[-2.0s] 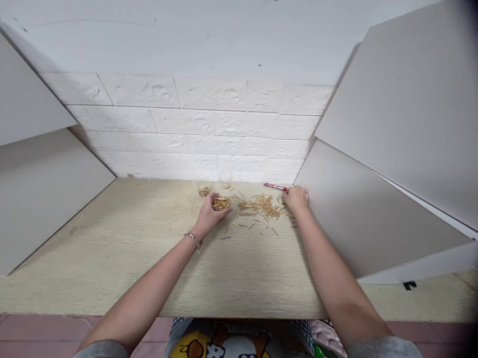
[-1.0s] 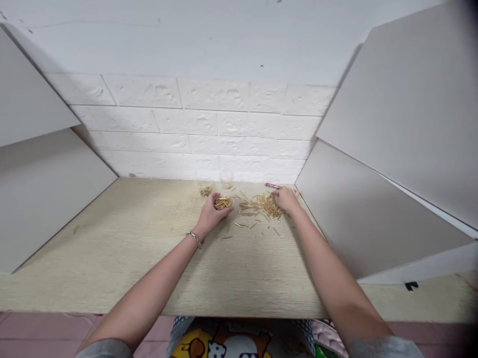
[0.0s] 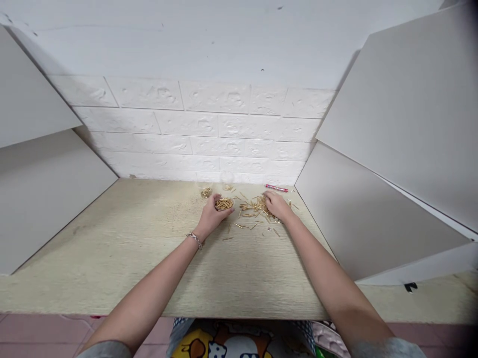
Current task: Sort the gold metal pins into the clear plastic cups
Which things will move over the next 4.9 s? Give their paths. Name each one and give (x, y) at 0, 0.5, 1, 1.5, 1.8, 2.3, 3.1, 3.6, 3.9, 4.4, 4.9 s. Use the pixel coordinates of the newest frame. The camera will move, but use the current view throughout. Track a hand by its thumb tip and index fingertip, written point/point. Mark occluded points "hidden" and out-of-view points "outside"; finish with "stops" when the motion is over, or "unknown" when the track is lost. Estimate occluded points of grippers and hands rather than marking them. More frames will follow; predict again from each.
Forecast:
thin gold metal pin: hidden hidden hidden hidden hidden (256, 186) (233, 200) stops
left hand: (233, 209)/(222, 196) (233, 209)/(222, 196) (234, 209)/(222, 196) (232, 209)/(221, 195) (230, 207)/(216, 189) (228, 206)/(213, 185) (232, 205)/(231, 201) (230, 204)/(231, 204) (229, 202)/(229, 204) (234, 206)/(234, 205) (232, 205)/(233, 206)
right hand: (268, 198)/(261, 194) (265, 198)/(258, 195) (261, 196)/(258, 193) (260, 194)/(257, 195) (262, 194)/(258, 193) (258, 189)/(254, 189) (237, 205)/(232, 197) (237, 203)/(234, 204) stops

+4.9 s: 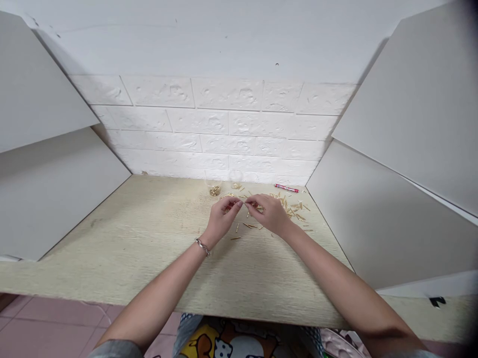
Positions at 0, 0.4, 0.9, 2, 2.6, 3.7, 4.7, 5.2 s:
left hand: (242, 204)/(242, 205) (242, 203)/(243, 202) (228, 200)/(230, 199) (234, 197)/(237, 196) (238, 197)/(239, 195) (239, 197)/(238, 199) (248, 208)/(251, 204) (248, 207)/(249, 205)
right hand: (248, 206)/(245, 206) (248, 204)/(246, 205) (255, 196)/(252, 200) (252, 197)/(250, 199) (246, 201)/(245, 204) (253, 198)/(251, 204) (248, 207)/(246, 209) (247, 208)/(244, 208)

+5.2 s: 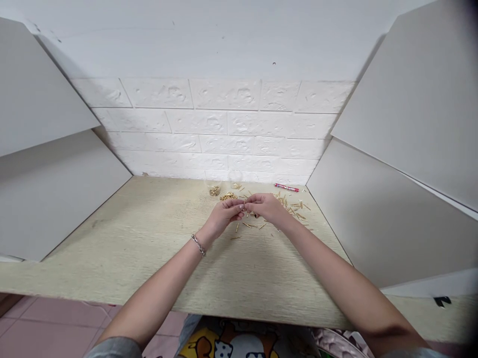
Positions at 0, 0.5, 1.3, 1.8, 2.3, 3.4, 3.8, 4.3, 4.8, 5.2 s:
thin gold metal pin: (244, 205) (250, 210) (232, 193) (234, 195) (232, 195) (231, 196) (230, 196) (232, 196) hidden hidden
left hand: (247, 206)/(248, 205) (253, 216)/(256, 215) (228, 194)/(232, 203) (234, 198)/(234, 205) (233, 198)/(234, 209) (231, 194)/(230, 209) (230, 194)/(229, 208) (232, 200)/(231, 210) (234, 203)/(233, 205) (233, 200)/(232, 210)
right hand: (246, 207)/(243, 207) (252, 179)/(251, 182) (234, 190)/(235, 192) (235, 191)/(237, 201) (233, 191)/(236, 204) (233, 193)/(232, 205) (233, 192)/(234, 205) stops

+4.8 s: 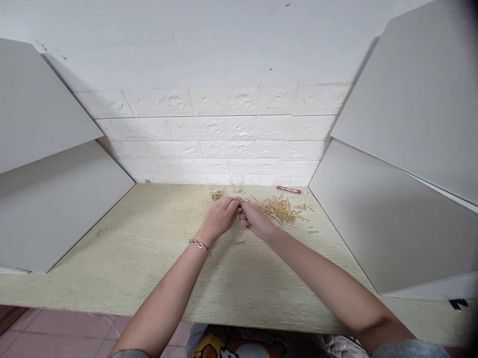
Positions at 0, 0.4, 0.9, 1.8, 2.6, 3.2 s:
left hand: (237, 208)/(236, 210) (236, 205)/(235, 214) (235, 198)/(233, 210) (234, 201)/(233, 213) (222, 195)/(225, 209) (237, 205)/(236, 217)
right hand: (235, 196)/(240, 209) (237, 196)/(240, 210) (236, 200)/(240, 212) (235, 197)/(236, 211) (251, 191)/(253, 205) (241, 197)/(245, 212)

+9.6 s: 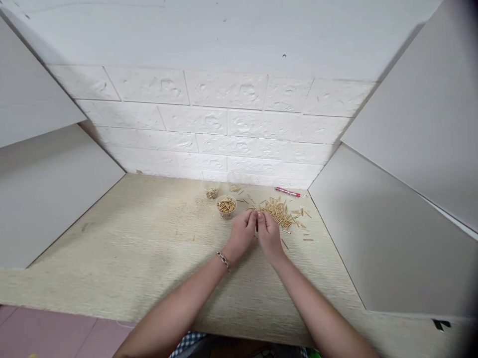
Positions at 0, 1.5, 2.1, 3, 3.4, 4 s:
right hand: (259, 213)/(257, 223) (255, 222)/(251, 223) (255, 223)/(250, 222) (255, 221)/(252, 221) (255, 221)/(252, 221) (254, 220)/(248, 217)

